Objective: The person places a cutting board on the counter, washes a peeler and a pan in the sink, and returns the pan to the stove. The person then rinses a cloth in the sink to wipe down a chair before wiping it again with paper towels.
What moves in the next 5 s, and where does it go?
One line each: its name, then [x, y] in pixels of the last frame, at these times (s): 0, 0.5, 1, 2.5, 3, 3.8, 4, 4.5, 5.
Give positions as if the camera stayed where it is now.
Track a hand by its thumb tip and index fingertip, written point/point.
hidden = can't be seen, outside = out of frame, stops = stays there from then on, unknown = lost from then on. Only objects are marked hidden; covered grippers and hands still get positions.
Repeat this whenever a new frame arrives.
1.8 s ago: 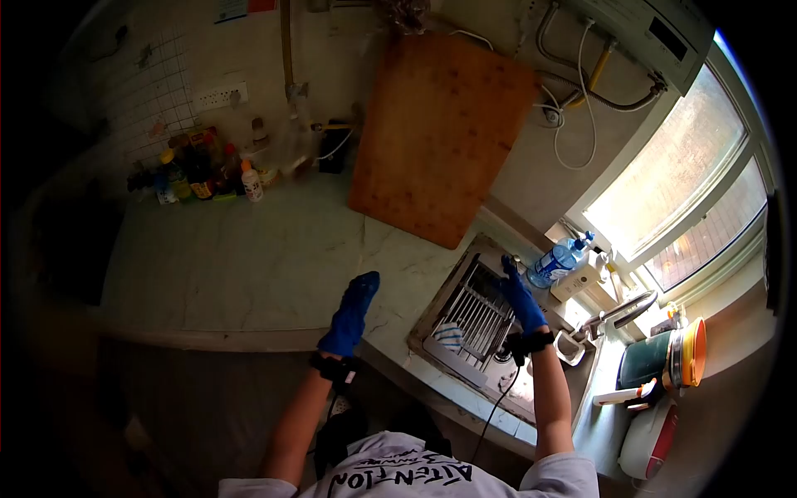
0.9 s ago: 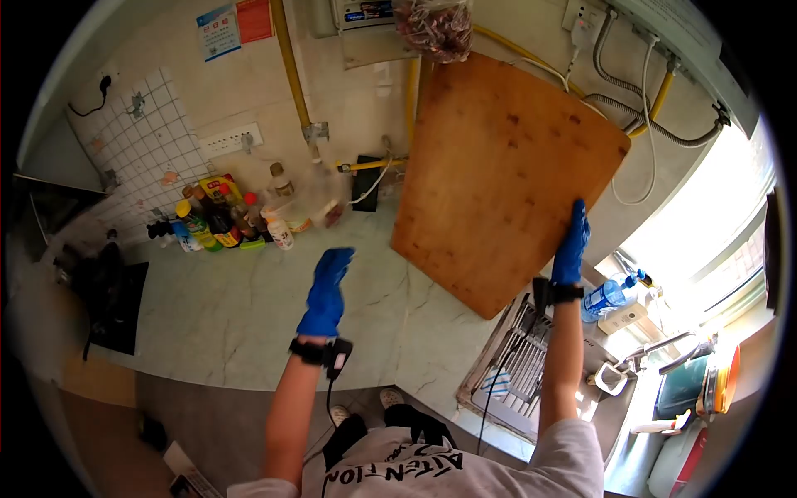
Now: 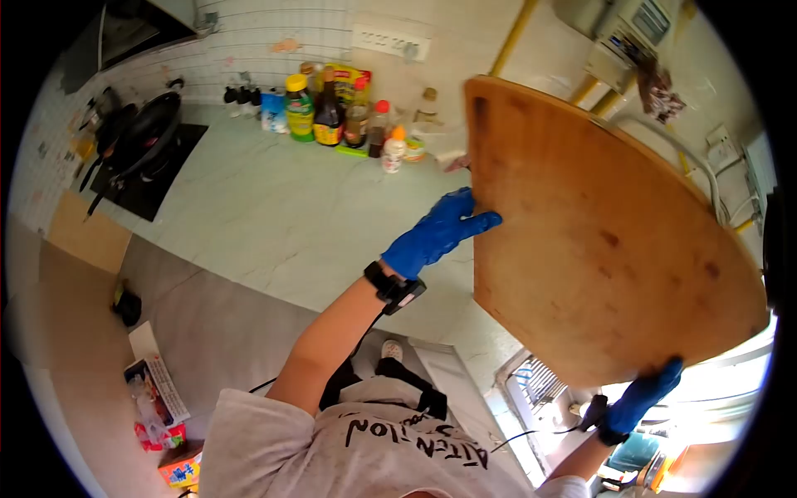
wooden cutting board: [598, 243] [315, 191] [284, 212] [300, 210] [301, 202] [307, 196] [304, 194] [294, 203] [295, 197]
left hand: [498, 216]/[493, 194] [255, 275]/[267, 276] [243, 281]/[253, 284] [247, 250]/[252, 265] [237, 231]/[238, 248] [224, 229]/[204, 225] [220, 229]/[200, 221] [197, 243]/[186, 237] [196, 237]/[188, 228]
right hand: [670, 352]/[672, 341] [293, 84]/[288, 77] [238, 129]/[251, 133] [379, 251]/[395, 224] [356, 288]/[383, 246] [366, 282]/[391, 232] [364, 283]/[387, 233] [344, 280]/[360, 232] [398, 162]/[421, 158]

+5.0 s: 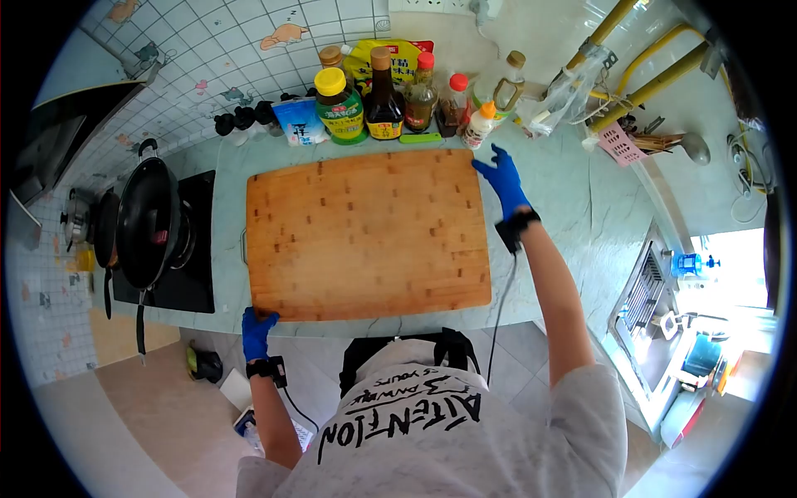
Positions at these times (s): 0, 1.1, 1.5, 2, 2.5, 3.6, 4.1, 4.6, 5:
wooden cutting board: [367, 233] [362, 234] [350, 227] [346, 228] [344, 226] [350, 209] stops
cleaver with red handle: [158, 237] [158, 237] [158, 237] [158, 237] [158, 237] [130, 232] [217, 313] [549, 451] [631, 410]
left hand: [270, 311]/[255, 305] [275, 310]/[259, 301] [267, 302]/[250, 292] [267, 297]/[243, 291] [257, 294]/[234, 292] [109, 352]/[108, 343] [225, 367]/[245, 353] [523, 464]/[525, 462] [625, 415]/[621, 416]
right hand: [475, 160]/[495, 145] [460, 221]/[484, 205] [447, 211]/[471, 194] [456, 208]/[469, 199] [457, 207]/[482, 181] [150, 237]/[146, 225] [254, 372]/[261, 361] [506, 467]/[523, 465] [610, 453]/[612, 446]

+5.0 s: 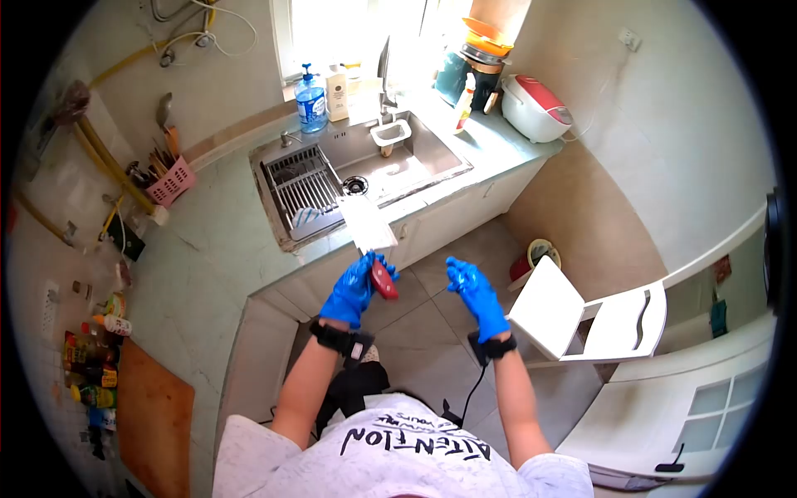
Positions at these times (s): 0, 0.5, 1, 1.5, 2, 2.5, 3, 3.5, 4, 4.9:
cleaver with red handle: [371, 239] [382, 163] [379, 149] [382, 146] [369, 146] [370, 143] [361, 147] [377, 143] [381, 156] [384, 120]
metal faucet handle: [387, 117] [387, 117] [385, 108] [385, 107] [385, 107] [385, 107] [388, 100] [389, 100] [391, 100] [384, 98]
left hand: [369, 253]/[381, 254] [377, 156]/[381, 161] [372, 143]/[377, 148] [371, 141]/[377, 144] [363, 141]/[369, 144] [363, 137]/[365, 133] [382, 145]/[371, 153] [390, 146]/[381, 151] [375, 144]/[383, 150] [388, 157]/[390, 141]
right hand: [455, 268]/[452, 259] [406, 105]/[410, 110] [391, 100]/[390, 103] [391, 102]/[389, 99] [390, 103]/[389, 103] [389, 105]/[388, 111] [391, 94]/[392, 107] [390, 103]/[388, 105] [393, 110]/[394, 99] [410, 123]/[414, 124]

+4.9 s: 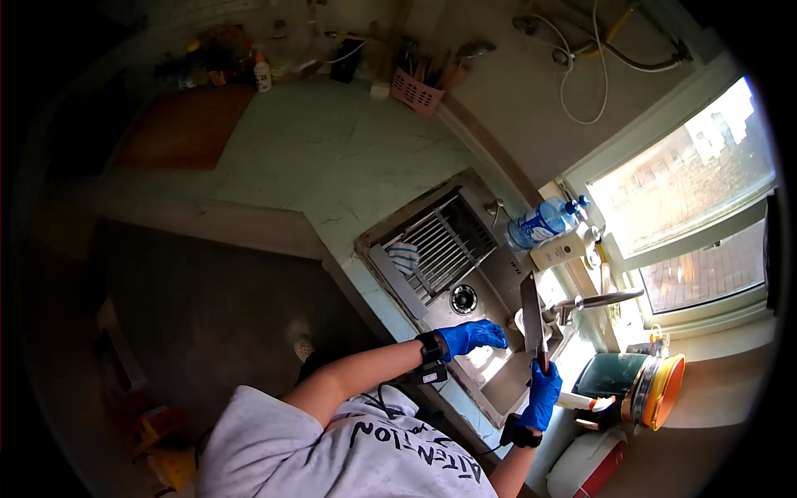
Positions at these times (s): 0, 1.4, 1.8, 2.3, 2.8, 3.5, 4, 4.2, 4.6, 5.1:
cleaver with red handle: [536, 324] [181, 117] [173, 109] [171, 117] stops
large black wok: hidden [97, 114] [97, 114] [97, 114] [96, 115] [84, 128] [87, 213] [127, 285] [267, 385] [471, 380]
left hand: [487, 342]/[505, 342] [98, 184]/[95, 193] [66, 200]/[67, 201] [64, 167]/[68, 167] [70, 145]/[76, 147] [60, 173]/[65, 173] [59, 286]/[68, 291] [96, 355]/[107, 358] [196, 428]/[208, 432] [412, 446]/[415, 450]
right hand: [535, 357]/[536, 361] [177, 137]/[183, 134] [163, 132]/[170, 128] [80, 160]/[86, 156] [61, 166]/[65, 165] [47, 199]/[52, 196] [56, 308]/[61, 305] [85, 360]/[91, 357] [159, 418]/[166, 416] [360, 468]/[363, 463]

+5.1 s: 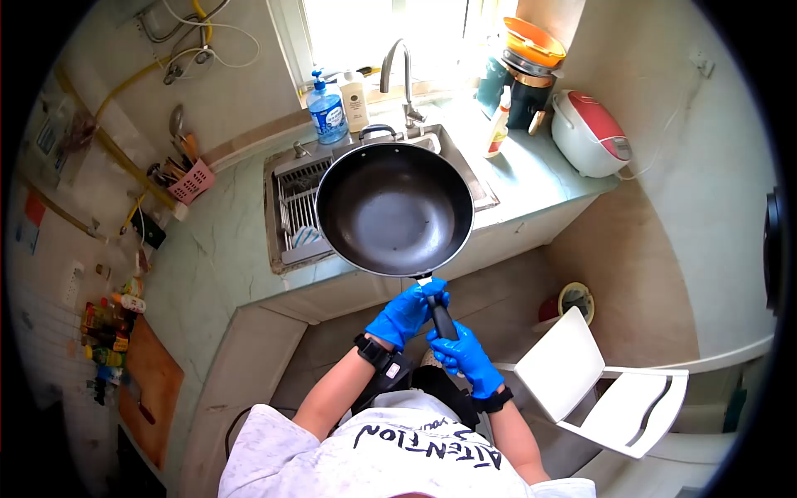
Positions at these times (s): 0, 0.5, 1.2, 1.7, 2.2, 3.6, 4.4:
large black wok: [394, 209] [393, 167] [394, 176] [396, 175] [400, 175] [394, 172] [402, 174]
left hand: [432, 280]/[443, 281] [421, 202]/[432, 207] [426, 205]/[437, 215] [428, 203]/[438, 213] [434, 205]/[446, 213] [445, 199]/[450, 200] [450, 191]/[462, 198]
right hand: [435, 338]/[435, 335] [433, 242]/[433, 242] [459, 215]/[468, 236] [407, 112]/[418, 112] [448, 187]/[445, 169] [469, 235]/[474, 226] [484, 230]/[486, 217]

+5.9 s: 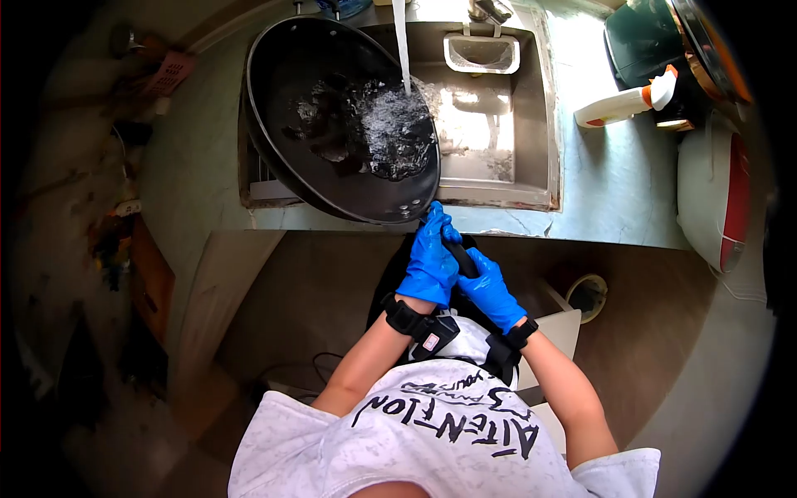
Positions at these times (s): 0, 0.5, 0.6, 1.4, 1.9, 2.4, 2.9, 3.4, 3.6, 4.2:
large black wok: [342, 122] [291, 112] [292, 106] [263, 126] [166, 206] [153, 213] [164, 205] [170, 193] stops
left hand: [435, 205]/[438, 205] [411, 198]/[409, 190] [408, 199]/[406, 191] [380, 199]/[391, 199] [239, 206]/[243, 214] [205, 209]/[206, 222] [214, 234]/[220, 223] [184, 247]/[187, 234] [195, 229]/[199, 217] [191, 262]/[195, 249]
right hand: [455, 270]/[460, 257] [434, 257]/[431, 242] [433, 258]/[426, 243] [419, 265]/[419, 246] [289, 251]/[288, 239] [233, 251]/[235, 241] [320, 105]/[312, 110] [466, 76]/[471, 86] [505, 43]/[504, 48] [466, 142]/[464, 127]

